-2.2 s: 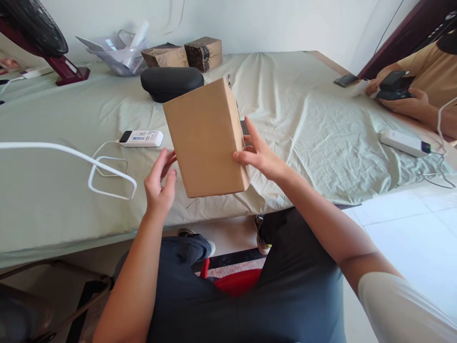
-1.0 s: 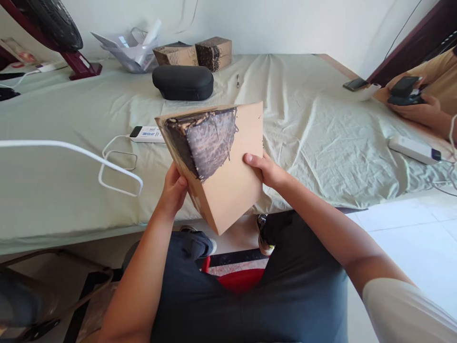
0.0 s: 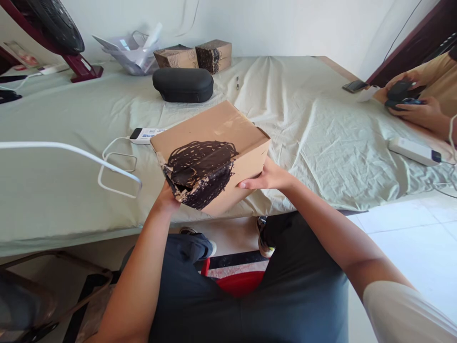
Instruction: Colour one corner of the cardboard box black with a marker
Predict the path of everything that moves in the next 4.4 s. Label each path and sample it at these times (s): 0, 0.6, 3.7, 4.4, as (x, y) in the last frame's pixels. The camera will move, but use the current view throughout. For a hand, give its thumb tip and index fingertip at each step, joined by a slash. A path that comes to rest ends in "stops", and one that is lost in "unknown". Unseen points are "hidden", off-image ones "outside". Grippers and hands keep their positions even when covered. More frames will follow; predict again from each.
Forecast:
cardboard box with blackened corner: (211, 156) (211, 157) (210, 142) (206, 162)
right hand: (240, 194)/(229, 160) (239, 192)/(229, 161) (237, 181)/(239, 137) (232, 193)/(232, 147)

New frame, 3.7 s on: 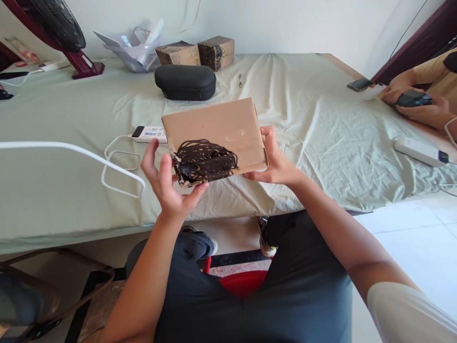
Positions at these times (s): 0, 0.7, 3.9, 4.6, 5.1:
cardboard box with blackened corner: (214, 141) (210, 161) (213, 151) (211, 147) (208, 148)
right hand: (242, 181)/(244, 136) (236, 193)/(236, 146) (247, 142)/(234, 130) (239, 166)/(229, 134) (246, 137)/(258, 124)

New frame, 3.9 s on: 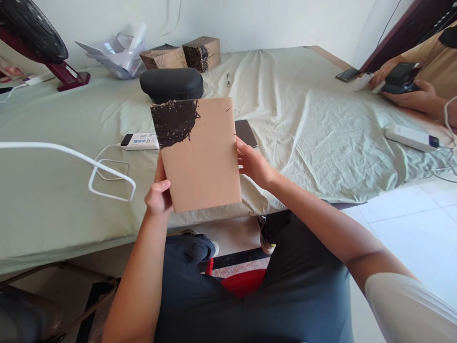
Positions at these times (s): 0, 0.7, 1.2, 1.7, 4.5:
cardboard box with blackened corner: (199, 154) (196, 151) (196, 151) hidden (214, 150)
left hand: (170, 178)/(175, 150) (199, 183)/(168, 149) (203, 185)/(171, 148) unknown
right hand: (232, 143)/(220, 131) (225, 168)/(214, 136) (236, 137)/(249, 123) (234, 133)/(245, 115) unknown

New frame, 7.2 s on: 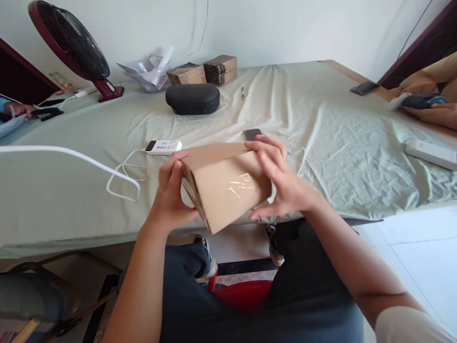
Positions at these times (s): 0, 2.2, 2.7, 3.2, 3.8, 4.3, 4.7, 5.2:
cardboard box with blackened corner: (227, 183) (227, 155) (221, 164) (207, 176) (192, 165) stops
left hand: (212, 200)/(183, 157) (189, 176)/(206, 167) (195, 179)/(205, 174) unknown
right hand: (246, 215)/(243, 139) (239, 196)/(246, 136) (233, 201)/(251, 132) (244, 174)/(232, 149) (245, 165)/(243, 165) (244, 161)/(245, 164) (246, 155)/(248, 163) (248, 157)/(246, 161)

